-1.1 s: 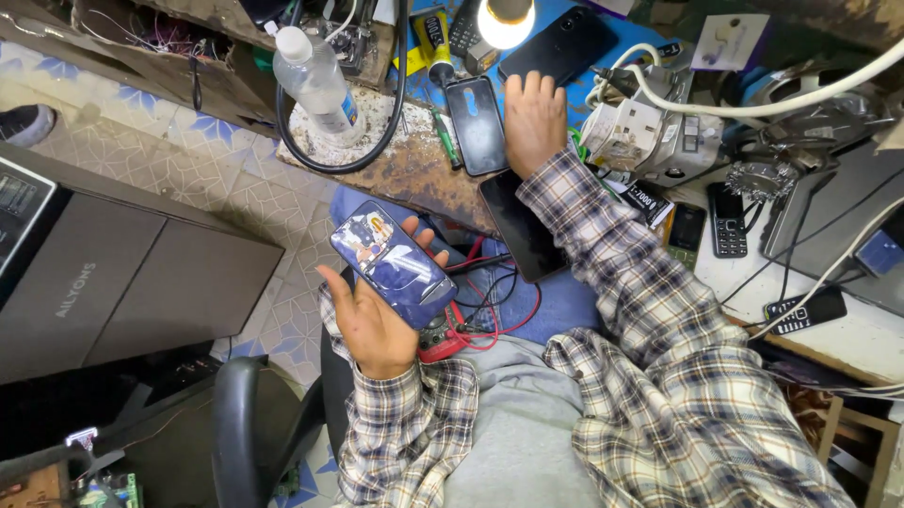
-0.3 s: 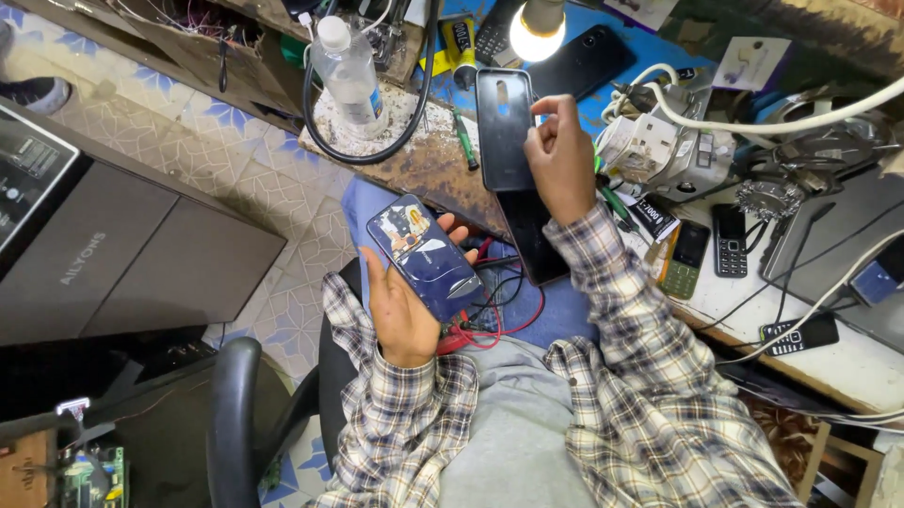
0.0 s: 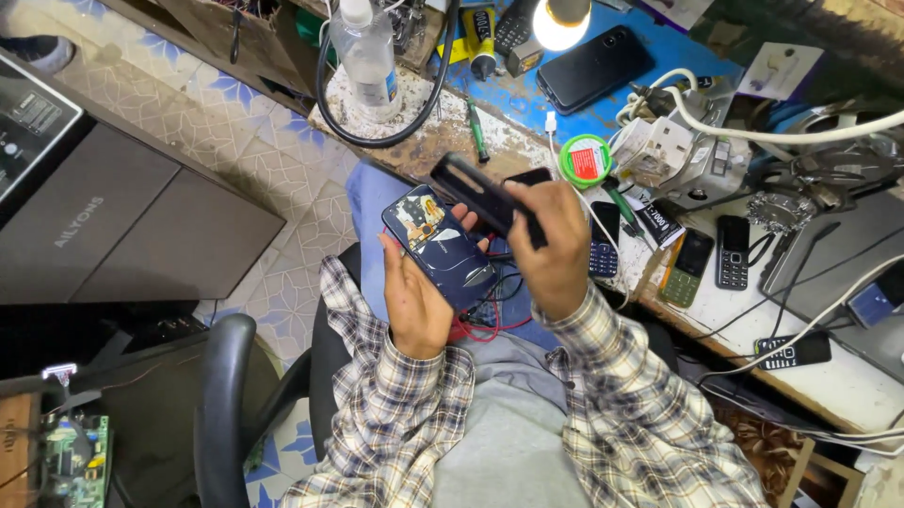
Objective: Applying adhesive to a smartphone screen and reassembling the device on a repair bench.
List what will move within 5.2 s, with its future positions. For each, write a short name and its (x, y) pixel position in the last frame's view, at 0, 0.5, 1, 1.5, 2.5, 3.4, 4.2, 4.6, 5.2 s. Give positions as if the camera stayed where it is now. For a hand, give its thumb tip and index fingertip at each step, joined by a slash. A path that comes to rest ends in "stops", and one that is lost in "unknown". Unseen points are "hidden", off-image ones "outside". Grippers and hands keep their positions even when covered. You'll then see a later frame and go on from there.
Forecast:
blue smartphone with exposed back: (439, 248) (437, 241) (441, 245) (441, 246) (488, 267) (463, 254) (511, 217) (515, 227) (494, 286)
black phone back cover: (487, 199) (436, 238) (441, 244) (441, 244) (489, 267) (464, 254) (513, 217) (517, 226) (496, 284)
left hand: (384, 236)/(442, 206) (385, 247)/(455, 214) (403, 240)/(438, 208) (416, 240)/(444, 207) (481, 255)/(496, 248) (470, 255)/(471, 206) (501, 278)/(498, 257) (495, 274)/(495, 254) (477, 253)/(491, 260)
right hand: (521, 210)/(511, 180) (436, 286)/(426, 251) (447, 291)/(459, 236) (446, 292)/(459, 242) (511, 218)/(504, 219) (504, 286)/(496, 281) (549, 264)/(537, 258) (544, 274)/(533, 266) (514, 280)/(538, 238)

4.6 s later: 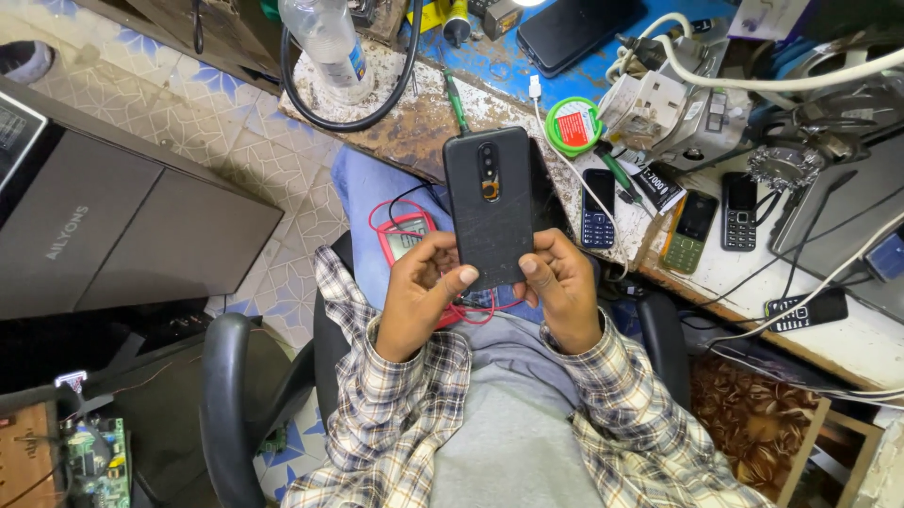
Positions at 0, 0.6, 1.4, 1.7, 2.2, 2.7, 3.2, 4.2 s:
blue smartphone with exposed back: (490, 209) (470, 274) (480, 276) (481, 280) (491, 301) (448, 288) (430, 275) hidden
black phone back cover: (490, 209) (470, 274) (480, 276) (481, 280) (491, 303) (453, 286) hidden hidden
left hand: (470, 262)/(470, 240) (447, 241)/(464, 248) (466, 252)/(480, 254) (469, 251)/(485, 254) (461, 254)/(474, 275) (397, 231)/(440, 246) (354, 231)/(426, 199) (294, 255)/(353, 282)
right hand: (524, 257)/(514, 249) (492, 265)/(515, 219) (492, 260)/(519, 208) (504, 252)/(515, 213) (516, 244)/(502, 237) (474, 297)/(444, 305) (480, 287)/(464, 293) unknown

